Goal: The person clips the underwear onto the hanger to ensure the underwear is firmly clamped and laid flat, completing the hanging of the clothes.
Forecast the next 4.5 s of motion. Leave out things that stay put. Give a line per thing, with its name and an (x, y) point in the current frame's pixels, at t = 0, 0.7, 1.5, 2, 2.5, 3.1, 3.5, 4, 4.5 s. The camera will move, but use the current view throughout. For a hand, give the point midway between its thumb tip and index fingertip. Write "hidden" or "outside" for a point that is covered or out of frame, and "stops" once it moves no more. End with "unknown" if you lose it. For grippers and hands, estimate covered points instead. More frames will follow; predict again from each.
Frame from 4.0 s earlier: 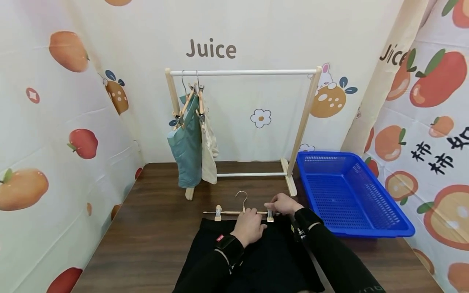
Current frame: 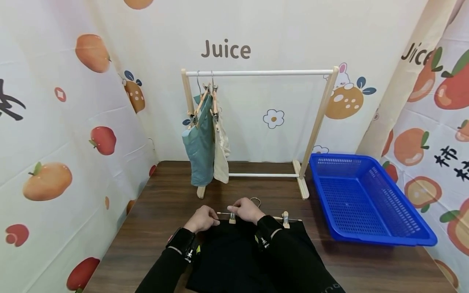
wooden clip hanger: (258, 216) (258, 215) (256, 219) (256, 219) (256, 219) (257, 220) (257, 220) (257, 220) (273, 199)
black underwear: (258, 256) (258, 257) (256, 257) (257, 258) (257, 258) (258, 258) (256, 258) (257, 258) (272, 240)
left hand: (218, 224) (216, 224) (214, 221) (232, 217) (240, 218) (248, 223) (258, 217) (259, 216) (271, 197)
right hand: (230, 211) (231, 207) (231, 212) (285, 218) (288, 222) (285, 224) (287, 223) (333, 228) (337, 228)

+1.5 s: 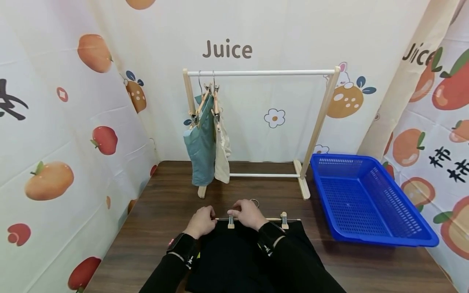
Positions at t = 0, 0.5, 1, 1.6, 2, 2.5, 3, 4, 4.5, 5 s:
wooden clip hanger: (257, 219) (257, 219) (257, 219) (258, 220) (258, 220) (258, 220) (274, 199) (268, 141) (254, 97) (251, 103)
black underwear: (257, 256) (258, 258) (258, 258) (259, 258) (257, 258) (258, 258) (273, 240) (270, 175) (256, 143) (257, 149)
left hand: (215, 220) (233, 216) (241, 218) (249, 223) (259, 217) (260, 216) (272, 197) (272, 131) (259, 89) (254, 96)
right hand: (232, 212) (286, 218) (289, 222) (286, 224) (288, 223) (334, 229) (338, 228) stops

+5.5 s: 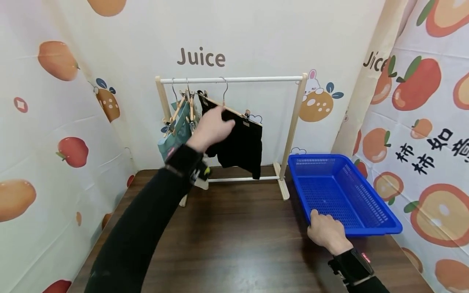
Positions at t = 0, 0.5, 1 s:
left hand: (228, 115) (215, 199) unknown
right hand: (315, 226) (280, 201) unknown

